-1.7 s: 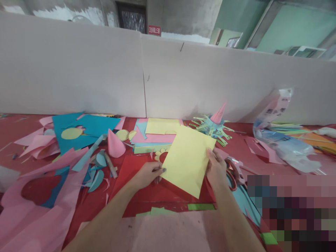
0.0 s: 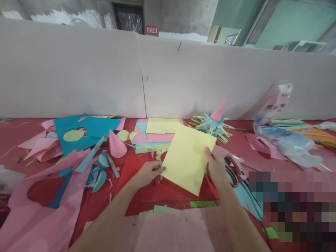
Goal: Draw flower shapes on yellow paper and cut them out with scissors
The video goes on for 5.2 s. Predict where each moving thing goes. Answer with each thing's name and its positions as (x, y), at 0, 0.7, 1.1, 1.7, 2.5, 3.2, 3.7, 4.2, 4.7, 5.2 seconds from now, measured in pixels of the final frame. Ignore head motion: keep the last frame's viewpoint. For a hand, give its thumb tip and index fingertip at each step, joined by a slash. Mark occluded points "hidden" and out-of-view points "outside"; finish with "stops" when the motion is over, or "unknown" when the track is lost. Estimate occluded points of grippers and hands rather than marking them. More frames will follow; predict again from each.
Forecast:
yellow paper sheet: (188, 159) (187, 159) (182, 153) (176, 150) (176, 146) (174, 145) (175, 146) (175, 154) (176, 160) (176, 164)
left hand: (166, 168)/(161, 175) (167, 168)/(162, 174) (163, 165)/(158, 171) (161, 163)/(157, 169) (161, 163)/(157, 168) (160, 162)/(157, 168) (162, 162)/(161, 165) (160, 160)/(158, 164) stops
right hand: (205, 150)/(201, 149) (198, 151)/(195, 150) (193, 155)/(190, 153) (188, 158)/(185, 157) (188, 156)/(184, 159) (187, 158)/(184, 158) (190, 155)/(193, 163) (190, 154)/(192, 162) (192, 154)/(187, 155) (193, 153)/(188, 156)

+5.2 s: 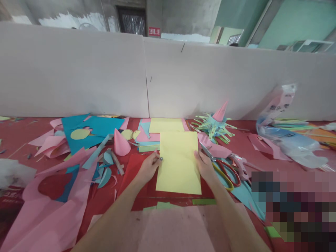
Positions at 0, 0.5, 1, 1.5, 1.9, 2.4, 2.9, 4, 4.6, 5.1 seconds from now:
yellow paper sheet: (178, 162) (179, 168) (181, 171) (181, 174) (180, 172) (190, 150) (189, 150) (182, 181) (177, 190) (177, 192)
left hand: (164, 158)/(160, 161) (165, 161)/(161, 164) (166, 163)/(162, 165) (166, 164)/(163, 167) (165, 162)/(161, 165) (164, 157)/(165, 164) (166, 161)/(166, 164) (155, 162)/(159, 161) (160, 160)/(160, 162) (160, 159)/(160, 160)
right hand: (195, 152)/(190, 155) (198, 150)/(192, 148) (201, 149)/(199, 155) (204, 149)/(202, 155) unknown

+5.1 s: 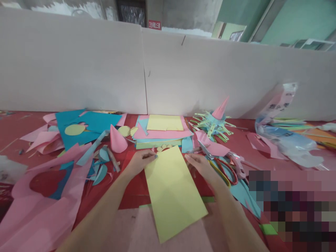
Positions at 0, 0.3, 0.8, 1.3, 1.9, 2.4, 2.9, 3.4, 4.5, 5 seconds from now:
yellow paper sheet: (173, 190) (173, 191) (172, 192) (179, 191) (174, 206) stops
right hand: (186, 157)/(182, 163) (182, 155)/(179, 159) (181, 156)/(179, 159) (182, 155)/(179, 156) (174, 162)/(171, 166) (172, 162)/(171, 167) (172, 162)/(170, 167) (172, 163)/(171, 168) (172, 162)/(172, 168) (172, 163)/(173, 170)

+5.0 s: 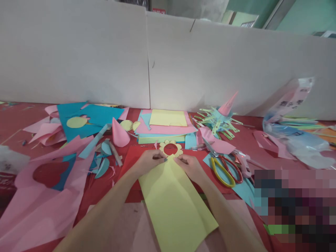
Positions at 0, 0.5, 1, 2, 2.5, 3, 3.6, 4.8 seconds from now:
yellow paper sheet: (176, 203) (175, 207) (190, 194) (183, 180) (181, 175) (183, 173) (184, 164) (169, 174)
left hand: (166, 159)/(166, 161) (168, 163)/(167, 165) (165, 161)/(164, 167) (166, 153)/(162, 162) (167, 153)/(163, 161) (168, 155)/(166, 160) (168, 155)/(167, 157) (161, 157)/(157, 156)
right hand: (176, 158)/(176, 166) (174, 161)/(174, 168) (195, 150)/(195, 155) (201, 146)/(198, 149) (204, 145)/(201, 149) (208, 144)/(205, 148) (212, 144)/(208, 149) (196, 148)/(193, 151)

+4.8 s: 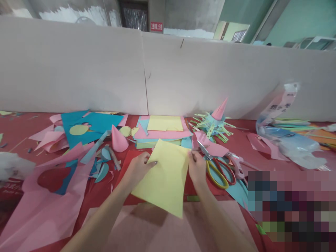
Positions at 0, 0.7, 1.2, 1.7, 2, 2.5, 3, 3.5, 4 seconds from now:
yellow paper sheet: (165, 176) (161, 181) (168, 178) (171, 174) stops
left hand: (157, 161)/(154, 160) (182, 170)/(180, 157) (177, 164)/(173, 152) unknown

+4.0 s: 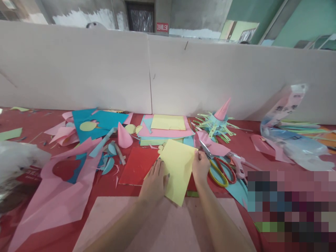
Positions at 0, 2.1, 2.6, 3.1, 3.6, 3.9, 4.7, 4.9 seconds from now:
yellow paper sheet: (174, 172) (225, 182) (216, 178) (208, 175) (173, 175) (167, 150) (175, 159) (178, 155)
yellow paper flower ring: (162, 148) (170, 152) (172, 143) (170, 132) stops
pink pencil: hidden hidden hidden hidden hidden (204, 148) (211, 140) (209, 135)
left hand: (166, 175)/(165, 163) (169, 162)/(169, 150) (168, 146)/(168, 149) (168, 129)/(169, 128) (166, 153)/(162, 162) (157, 155)/(158, 155) (171, 171)/(171, 167) (175, 167)/(176, 164)
right hand: (198, 151)/(194, 153) (207, 150)/(207, 151) unknown

